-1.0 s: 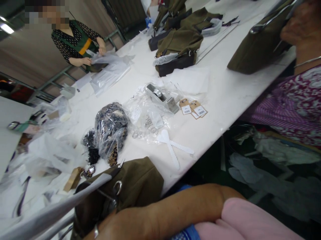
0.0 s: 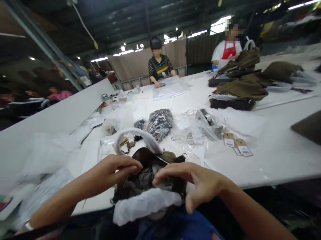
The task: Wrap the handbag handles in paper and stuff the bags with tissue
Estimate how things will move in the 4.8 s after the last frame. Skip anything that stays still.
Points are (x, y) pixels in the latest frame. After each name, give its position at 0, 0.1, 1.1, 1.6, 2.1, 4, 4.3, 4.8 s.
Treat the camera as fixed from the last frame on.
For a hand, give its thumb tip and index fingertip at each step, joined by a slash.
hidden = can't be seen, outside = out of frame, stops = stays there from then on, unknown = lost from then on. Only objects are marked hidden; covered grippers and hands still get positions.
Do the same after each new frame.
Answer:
olive handbag with wrapped handles: (149, 185) (142, 189) (131, 187) (104, 196) stops
left hand: (137, 170)/(143, 171) (122, 174)/(128, 176) (123, 167)/(121, 150) (75, 203)/(83, 197) outside unknown
right hand: (179, 212)/(156, 180) (170, 189)/(151, 173) unknown

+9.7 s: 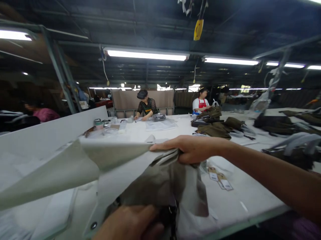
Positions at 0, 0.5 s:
large grey-white tissue sheet: (135, 170) (142, 168)

